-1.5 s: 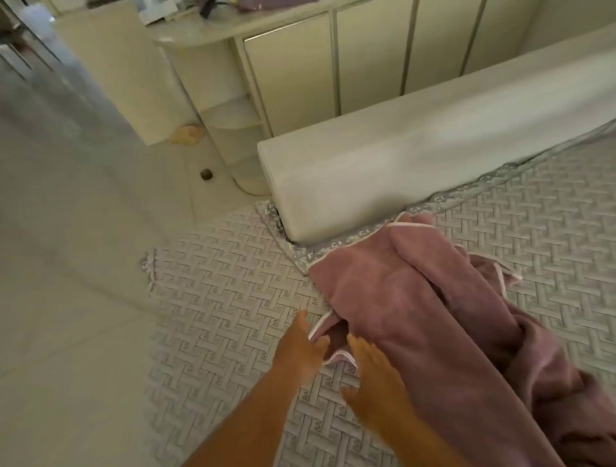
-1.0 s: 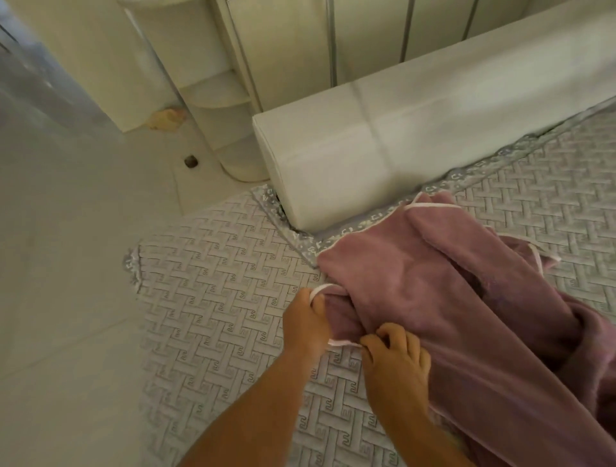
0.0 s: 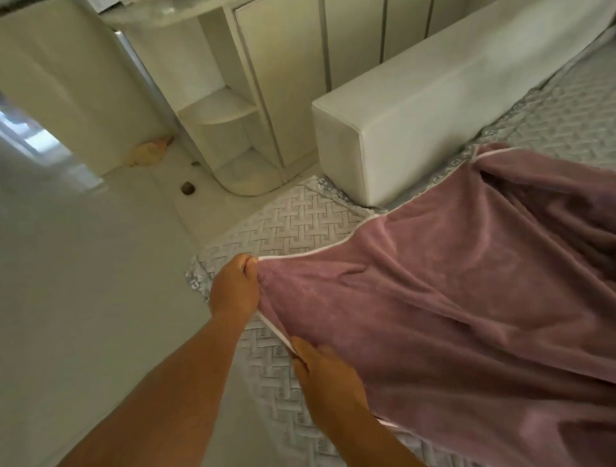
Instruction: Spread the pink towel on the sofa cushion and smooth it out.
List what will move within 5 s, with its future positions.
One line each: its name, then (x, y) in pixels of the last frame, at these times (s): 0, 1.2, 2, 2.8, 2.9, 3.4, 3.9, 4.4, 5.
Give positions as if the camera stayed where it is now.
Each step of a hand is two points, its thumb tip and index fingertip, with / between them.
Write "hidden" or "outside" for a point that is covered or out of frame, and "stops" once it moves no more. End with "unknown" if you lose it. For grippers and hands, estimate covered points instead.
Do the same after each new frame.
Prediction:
pink towel: (457, 299) (484, 333) (545, 321) (515, 294) (514, 290) (515, 288) (498, 316) (469, 327) (422, 309)
left hand: (247, 257)/(255, 267) (345, 336)/(340, 325) (515, 460)/outside (508, 369)/(518, 372) (504, 362)/(509, 367) (584, 412)/(576, 428) outside outside outside
right hand: (291, 354)/(289, 337) (362, 396)/(348, 363) outside/(539, 462) outside/(583, 425) (596, 441)/(597, 400) outside outside outside outside

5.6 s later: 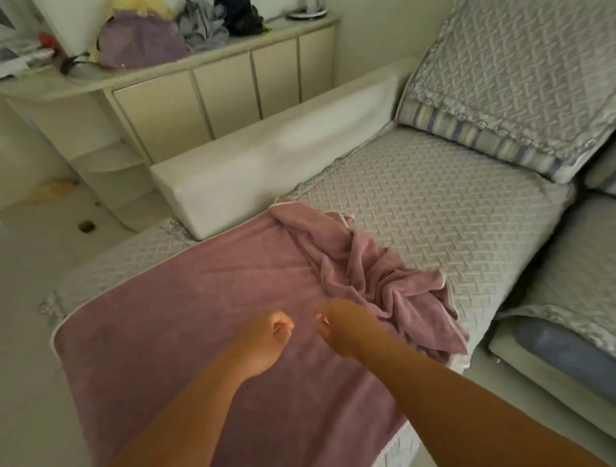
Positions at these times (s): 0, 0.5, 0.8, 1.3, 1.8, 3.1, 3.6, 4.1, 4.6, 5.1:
pink towel: (250, 337) (250, 337) (250, 337) (242, 313) (256, 271) (373, 213) (381, 213) (373, 213) (381, 219) (337, 212)
left hand: (284, 326)/(291, 324) (312, 215)/(312, 209) (341, 183)/(336, 189) (345, 213)/(344, 215) (341, 157)/(335, 147) (399, 123)/(399, 119) (399, 136)/(397, 131) (387, 123)/(386, 126) (397, 129)/(391, 131) (424, 147)/(422, 146)
right hand: (320, 319)/(316, 314) (351, 222)/(350, 219) (355, 203)/(356, 211) (348, 220)/(348, 224) (368, 171)/(370, 178) (422, 130)/(422, 139) (419, 137)/(423, 143) (419, 139)/(422, 145) (418, 139)/(420, 144) (424, 139)/(429, 147)

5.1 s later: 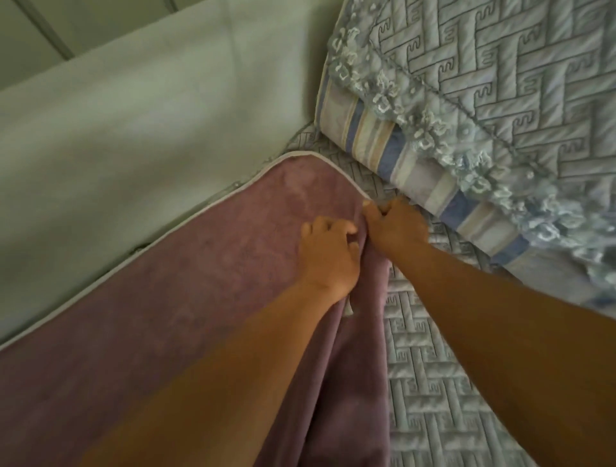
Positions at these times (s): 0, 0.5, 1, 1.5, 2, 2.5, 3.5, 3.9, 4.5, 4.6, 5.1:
pink towel: (202, 308) (130, 425) outside outside outside (401, 450) (422, 397) (454, 396) (425, 413) (415, 420) (321, 435)
left hand: (353, 238)/(355, 226) outside/(356, 406) outside/(306, 441) outside (474, 439)/(493, 438) outside outside outside outside outside (525, 401)/(554, 348)
right hand: (365, 200)/(384, 212) (346, 370)/(361, 370) outside outside outside outside outside outside outside outside (573, 457)/(580, 389)

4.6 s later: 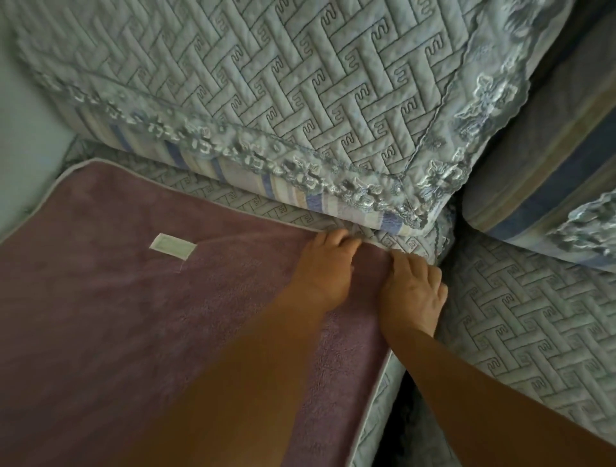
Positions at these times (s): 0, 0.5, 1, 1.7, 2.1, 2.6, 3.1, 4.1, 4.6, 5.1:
pink towel: (173, 318) (89, 361) (143, 302) (133, 276) (139, 269) (117, 284) (118, 284) (23, 329) outside outside
left hand: (352, 261)/(359, 232) (238, 268)/(246, 225) (165, 200)/(168, 171) (143, 175)/(150, 165) (132, 163)/(137, 159) (70, 169)/(71, 166) (71, 186)/(70, 183) (79, 187)/(70, 169) outside outside
right hand: (396, 270)/(394, 248) (284, 290)/(279, 245) (194, 213)/(201, 193) (187, 195)/(203, 187) (192, 188)/(210, 177) (100, 197)/(83, 170) (81, 175)/(95, 159) (78, 179)/(80, 167) (41, 226)/(50, 200) outside

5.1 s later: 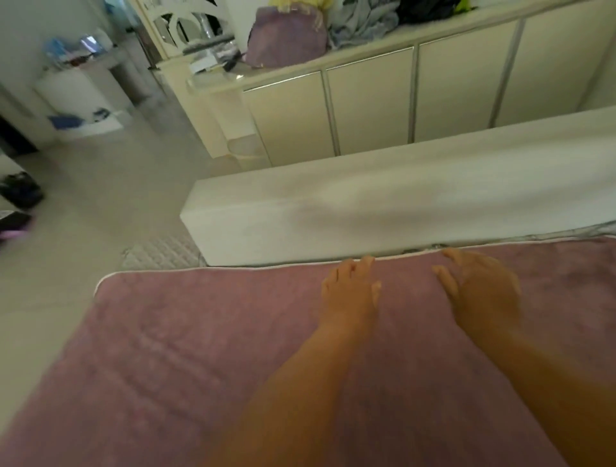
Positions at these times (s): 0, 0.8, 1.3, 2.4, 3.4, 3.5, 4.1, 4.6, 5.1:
pink towel: (289, 356) (289, 356) (289, 356) (259, 422) outside outside outside hidden hidden
left hand: (374, 279)/(367, 253) (63, 461)/(63, 419) outside outside outside outside outside outside outside
right hand: (438, 268)/(446, 253) (109, 444)/(134, 412) outside outside outside outside outside outside outside

